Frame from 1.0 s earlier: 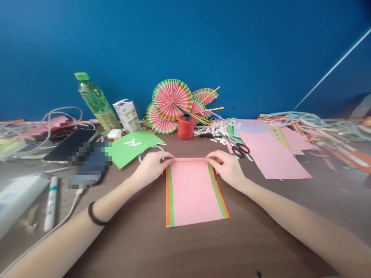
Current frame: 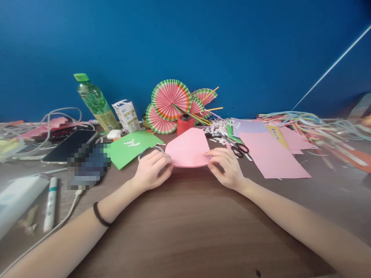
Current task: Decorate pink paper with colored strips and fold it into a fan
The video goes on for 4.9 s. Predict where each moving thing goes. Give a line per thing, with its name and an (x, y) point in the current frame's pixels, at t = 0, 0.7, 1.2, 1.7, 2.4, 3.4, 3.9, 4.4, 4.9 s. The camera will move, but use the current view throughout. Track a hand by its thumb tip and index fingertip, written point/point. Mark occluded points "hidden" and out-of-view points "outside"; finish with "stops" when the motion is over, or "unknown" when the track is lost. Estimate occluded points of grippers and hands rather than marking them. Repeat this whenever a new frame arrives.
pink paper with green and orange strips: (188, 149) (185, 157) stops
left hand: (171, 165)/(172, 166) (172, 172)/(172, 174) (174, 176)/(172, 181) (175, 174)/(175, 179) (175, 171)/(176, 173) (175, 172)/(180, 171) (175, 172)/(182, 173) (175, 173)/(189, 173) (177, 173)/(191, 174)
right hand: (210, 164)/(210, 165) (203, 172)/(196, 169) (200, 179)/(192, 174) (202, 173)/(200, 173) (202, 168)/(204, 169) (203, 169)/(199, 169) (202, 170)/(199, 171) (202, 169)/(197, 172) (203, 168)/(196, 172)

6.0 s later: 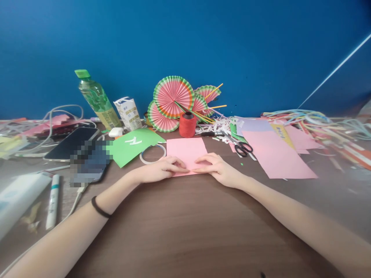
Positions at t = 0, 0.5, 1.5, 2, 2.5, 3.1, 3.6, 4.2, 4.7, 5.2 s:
pink paper with green and orange strips: (187, 156) (187, 156) (187, 152) (194, 168) (196, 189) stops
left hand: (176, 172)/(191, 174) (172, 174)/(191, 174) (175, 162)/(178, 163) (179, 151)/(181, 157) (175, 159)/(175, 162) (168, 161)/(173, 163) (168, 161)/(171, 164) (168, 160)/(169, 164) stops
right hand: (208, 168)/(192, 172) (208, 168)/(192, 172) (205, 167)/(203, 168) (216, 154)/(211, 156) (208, 157)/(207, 159) (209, 159)/(206, 161) (210, 159)/(207, 161) (210, 160)/(210, 163) (212, 161)/(211, 165) (212, 161)/(212, 166)

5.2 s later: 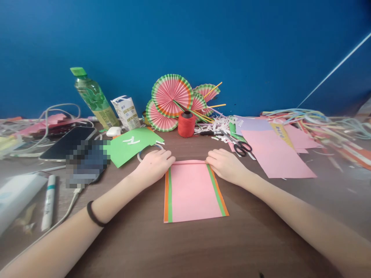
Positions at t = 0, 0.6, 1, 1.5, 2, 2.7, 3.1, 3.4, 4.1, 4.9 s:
pink paper with green and orange strips: (193, 189) (193, 189) (193, 189) (193, 190) (193, 190) (193, 190) (194, 191) (195, 192) (194, 168) (189, 150)
left hand: (166, 162)/(166, 166) (164, 164)/(166, 170) (162, 165)/(166, 169) (167, 171)/(170, 171) (173, 171)/(184, 162) (175, 167)/(178, 163) (175, 163)/(176, 163) (177, 163)/(175, 163) (171, 156)/(171, 156) (171, 159)/(174, 158)
right hand: (211, 161)/(211, 166) (215, 162)/(211, 167) (214, 164)/(211, 168) (213, 166)/(208, 168) (207, 168)/(194, 162) (207, 166)/(205, 165) (206, 162)/(207, 163) (206, 162)/(204, 159) (213, 154)/(208, 155) (212, 159)/(208, 158)

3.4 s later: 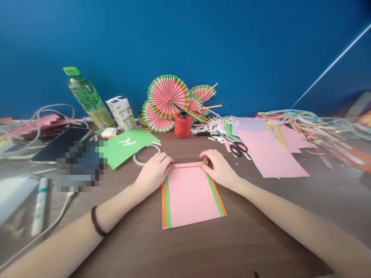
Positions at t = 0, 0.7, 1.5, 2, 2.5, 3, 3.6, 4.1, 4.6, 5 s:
pink paper with green and orange strips: (191, 193) (190, 169) (185, 151) (187, 154) (185, 156) stops
left hand: (173, 164)/(172, 165) (167, 158)/(167, 157) (167, 160)/(170, 159) (170, 163)/(170, 166) (170, 165)/(172, 169) (171, 168)/(177, 167) (169, 169)/(183, 169) (168, 170)/(183, 171) (166, 170)/(185, 172) (166, 171)/(188, 171)
right hand: (202, 163)/(201, 161) (209, 155)/(204, 156) (208, 160)/(204, 159) (202, 164)/(203, 167) (203, 164)/(206, 166) (203, 165)/(204, 165) (203, 167)/(205, 166) (203, 167)/(204, 167) (204, 167)/(194, 167) (206, 166)/(191, 170)

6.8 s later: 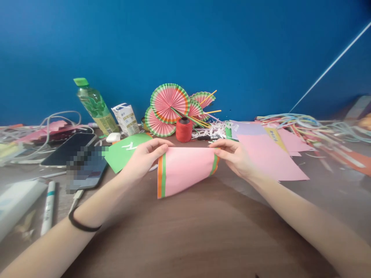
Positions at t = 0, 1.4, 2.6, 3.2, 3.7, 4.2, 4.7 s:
pink paper with green and orange strips: (187, 168) (191, 186) (189, 186) (190, 187) stops
left hand: (168, 146)/(171, 147) (167, 165)/(170, 167) (168, 166)/(167, 171) (164, 173)/(166, 176) (171, 172)/(182, 166) (171, 172)/(178, 165) (174, 169)/(178, 163)
right hand: (213, 151)/(210, 148) (205, 163)/(203, 165) (209, 165)/(208, 171) (210, 168)/(205, 170) (204, 172)/(191, 165) (205, 171)/(196, 164) (202, 167)/(198, 163)

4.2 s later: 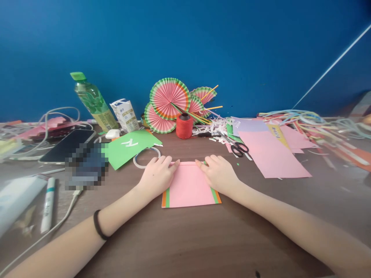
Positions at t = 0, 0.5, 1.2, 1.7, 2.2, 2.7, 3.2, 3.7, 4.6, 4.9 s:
pink paper with green and orange strips: (190, 184) (192, 186) (192, 176) (187, 147) (186, 156) stops
left hand: (171, 168)/(178, 161) (174, 166)/(178, 159) (171, 162)/(177, 157) (170, 160)/(173, 156) (173, 163)/(173, 163) (172, 164)/(174, 167) (172, 166)/(174, 167) (170, 167)/(174, 168) (172, 169)/(188, 168) (171, 168)/(188, 168)
right hand: (205, 168)/(197, 161) (202, 164)/(198, 160) (209, 158)/(200, 155) (208, 160)/(200, 158) (202, 163)/(202, 164) (203, 164)/(206, 167) (202, 165)/(208, 168) (202, 166)/(207, 167) (204, 167)/(189, 170) (205, 167)/(188, 170)

